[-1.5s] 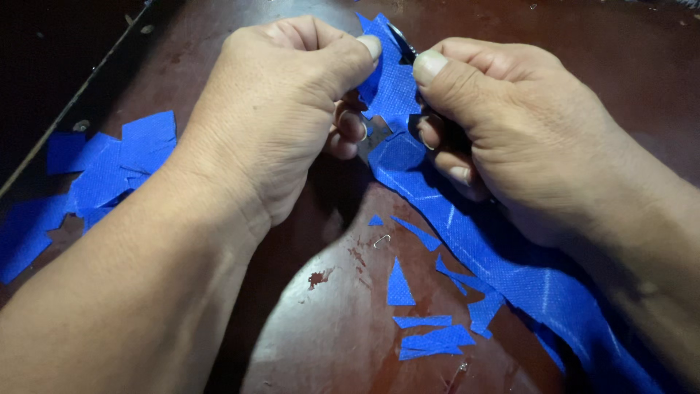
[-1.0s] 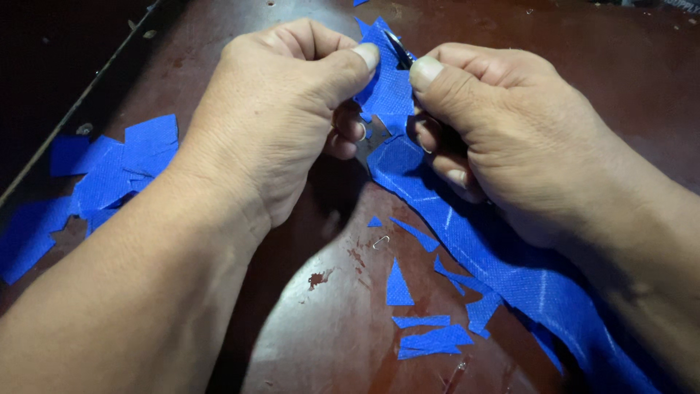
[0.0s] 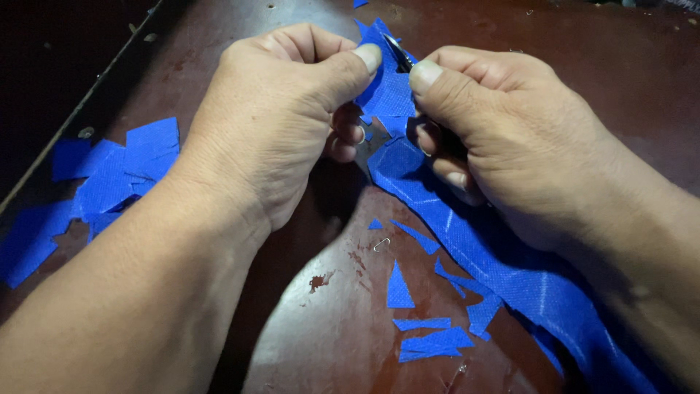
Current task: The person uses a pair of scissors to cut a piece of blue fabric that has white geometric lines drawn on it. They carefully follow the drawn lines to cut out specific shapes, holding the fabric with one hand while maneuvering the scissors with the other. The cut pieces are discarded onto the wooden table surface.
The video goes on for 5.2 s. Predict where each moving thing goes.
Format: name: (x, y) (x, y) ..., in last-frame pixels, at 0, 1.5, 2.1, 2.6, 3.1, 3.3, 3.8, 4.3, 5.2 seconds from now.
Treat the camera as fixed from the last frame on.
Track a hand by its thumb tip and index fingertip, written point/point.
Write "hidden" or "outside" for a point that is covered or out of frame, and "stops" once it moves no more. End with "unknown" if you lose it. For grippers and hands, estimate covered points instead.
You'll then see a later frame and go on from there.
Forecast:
black thread snips: (404, 63) (402, 65) (402, 64) (406, 62) (408, 52) (457, 98) (477, 142) (444, 153) (573, 143)
long blue fabric strip with white markings: (503, 268) (502, 268) (500, 267) (501, 266) (502, 266) (497, 262) (490, 195) (501, 127) (521, 220)
blue fabric pentagon cutout: (385, 90) (385, 94) (388, 97) (395, 103) (397, 101) (387, 97) (390, 91) (307, 114) (197, 167)
left hand: (378, 46)/(360, 70) (376, 50)/(355, 75) (380, 54)/(359, 80) (390, 63)/(364, 85) (391, 59)/(364, 81) (374, 63)/(354, 84) (373, 72)/(372, 88) (280, 96)/(304, 80) (427, 208)/(412, 138)
right hand: (409, 70)/(424, 125) (406, 69)/(420, 126) (407, 66)/(437, 126) (406, 67)/(425, 125) (408, 56)/(429, 118) (454, 34)/(413, 70) (477, 151)/(452, 113) (451, 173)/(428, 137) (558, 163)/(522, 136)

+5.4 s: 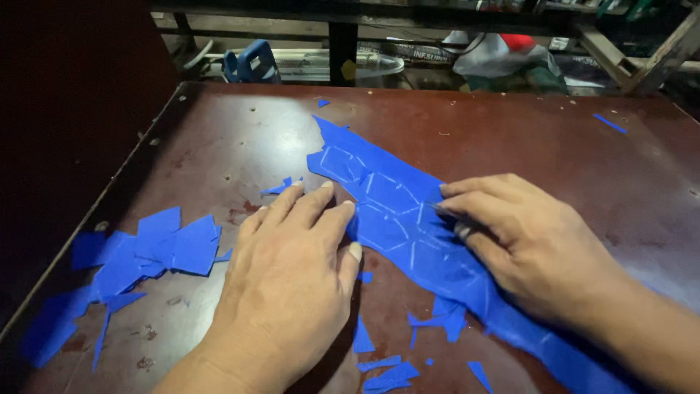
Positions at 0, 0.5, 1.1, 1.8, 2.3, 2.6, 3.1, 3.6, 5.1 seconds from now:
black thread snips: (457, 219) (448, 189) (478, 180) (526, 147) (523, 173) (521, 176) (524, 177) (522, 175) (622, 140)
long blue fabric strip with white markings: (459, 268) (449, 217) (451, 200) (461, 192) (439, 184) (428, 182) (433, 181) (428, 181) (562, 154)
left hand: (353, 253)/(352, 215) (341, 205)/(335, 204) (368, 187)/(342, 162) (397, 211)/(372, 184) (351, 189)/(349, 153) (288, 172)/(273, 164) (313, 145)/(289, 141) (310, 131)/(314, 153) (406, 215)/(384, 195)
right hand: (461, 230)/(441, 211) (452, 188)/(431, 182) (475, 182)/(451, 157) (516, 153)/(492, 128) (499, 182)/(485, 169) (496, 187)/(485, 174) (506, 182)/(484, 175) (508, 181)/(485, 180) (595, 146)/(591, 147)

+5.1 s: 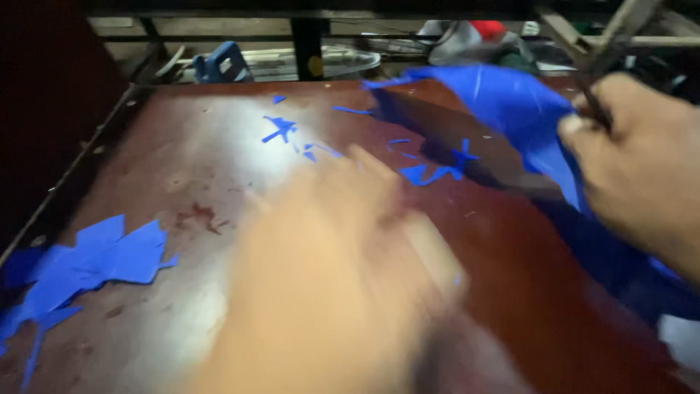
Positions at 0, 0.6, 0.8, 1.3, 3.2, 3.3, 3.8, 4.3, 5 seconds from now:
black thread snips: (596, 107) (534, 179) (582, 157) (566, 115) hidden hidden hidden hidden (493, 87)
long blue fabric strip with white markings: (536, 126) (497, 166) (527, 152) (500, 110) hidden hidden hidden (656, 108) (477, 104)
cross-shaped blue fabric offcut: (280, 129) (280, 129) (280, 129) (287, 48) hidden hidden hidden hidden hidden
bunch of blue fabric slivers: hidden (319, 207) (318, 209) (283, 104) (338, 72) (361, 69) (369, 61) hidden hidden
bunch of jagged blue fabric scraps: (443, 169) (443, 169) (443, 169) (443, 169) (443, 169) (443, 169) (496, 102) hidden hidden
left hand: (375, 195)/(355, 177) (439, 267)/(399, 197) (423, 318)/(336, 220) (276, 36)/(278, 45) (380, 91)/(328, 72) (355, 71)/(331, 68) (561, 227)/(541, 165) (417, 131)/(375, 98) (414, 219)/(383, 141)
right hand: (568, 115)/(566, 118) (534, 185)/(520, 167) (572, 166)/(565, 158) (550, 123)/(537, 117) unknown

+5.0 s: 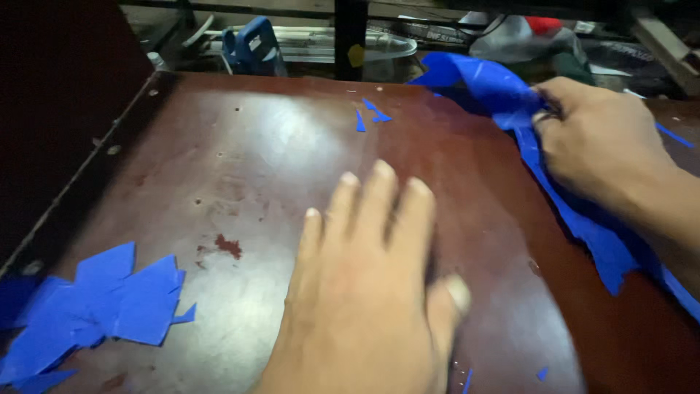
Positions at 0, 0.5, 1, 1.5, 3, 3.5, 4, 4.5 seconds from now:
black thread snips: (549, 107) outside (692, 217) (693, 219) (585, 242) (609, 266) (599, 265) (514, 343)
long blue fabric strip with white markings: (525, 126) (630, 178) (614, 187) (612, 187) (516, 261) (522, 297) (508, 281) (553, 230)
left hand: (455, 292)/(419, 186) (411, 83)/(374, 51) outside/(574, 345) (483, 366)/(438, 235) (387, 193)/(324, 124) (380, 155)/(375, 193) (411, 219)/(416, 255) (381, 173)/(380, 200)
right hand: (540, 113)/(526, 98) (686, 210)/(646, 182) (661, 220)/(635, 198) (665, 217)/(631, 193) (540, 216)/(511, 187) (649, 182)/(530, 189) (635, 194)/(529, 187) (487, 266)/(431, 275)

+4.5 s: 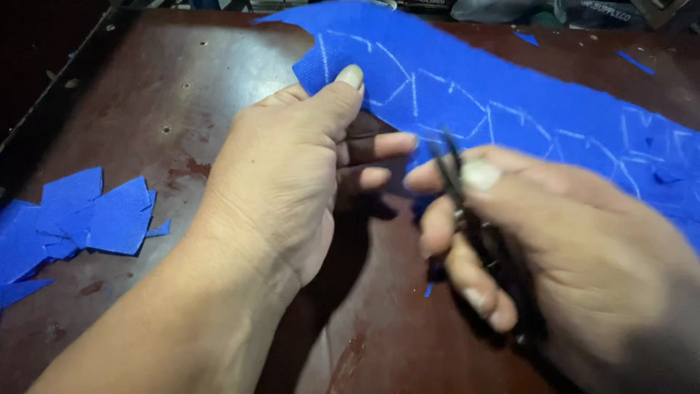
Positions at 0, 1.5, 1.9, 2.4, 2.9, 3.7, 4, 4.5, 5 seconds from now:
black thread snips: (481, 235) (445, 215) (448, 220) (449, 222) (450, 216) (459, 207) (460, 207) (464, 202) (463, 207)
long blue fabric strip with white markings: (514, 115) (529, 132) (524, 130) (517, 130) (524, 123) (516, 122) (517, 117) stops
left hand: (359, 71)/(359, 98) (400, 131)/(376, 119) (403, 128)/(349, 120) (401, 132)/(348, 123) (405, 134)/(366, 121) (409, 150)/(382, 130) (412, 145)/(376, 129) (417, 147)/(386, 129) (401, 134)/(353, 124)
right hand: (459, 166)/(409, 185) (447, 145)/(408, 175) (443, 148)/(411, 176) (441, 151)/(408, 171) (444, 141)/(432, 183) (450, 132)/(446, 169) (452, 129)/(449, 168) (457, 125)/(455, 169) (444, 130)/(445, 171)

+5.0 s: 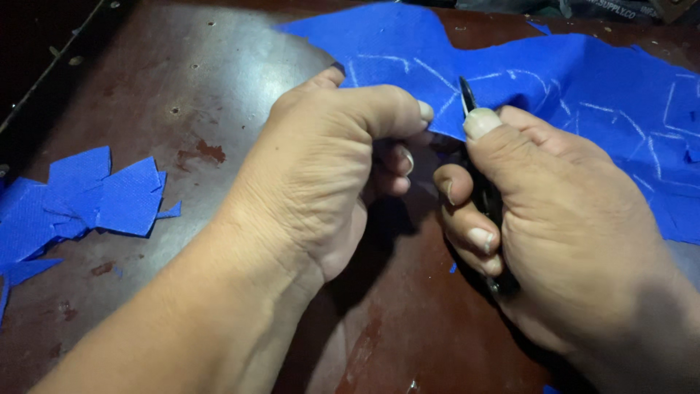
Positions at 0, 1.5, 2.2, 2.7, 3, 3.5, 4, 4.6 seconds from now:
black thread snips: (485, 193) (552, 175) (499, 201) (481, 200) (472, 191) (465, 177) (461, 179) (466, 185)
long blue fabric strip with white markings: (552, 93) (450, 120) (426, 163) (441, 99) (434, 90) (442, 82) stops
left hand: (426, 114)/(376, 103) (387, 90)/(372, 93) (391, 79)/(368, 92) (383, 78)/(356, 90) (400, 93)/(376, 98) (407, 92)/(373, 102) (405, 100)/(373, 108) (400, 91)/(381, 100)
right hand: (467, 113)/(467, 155) (493, 115)/(448, 160) (478, 132)/(425, 162) (459, 133)/(412, 176) (442, 125)/(415, 167) (439, 99)/(436, 172) (438, 102)/(432, 159) (440, 112)/(421, 162)

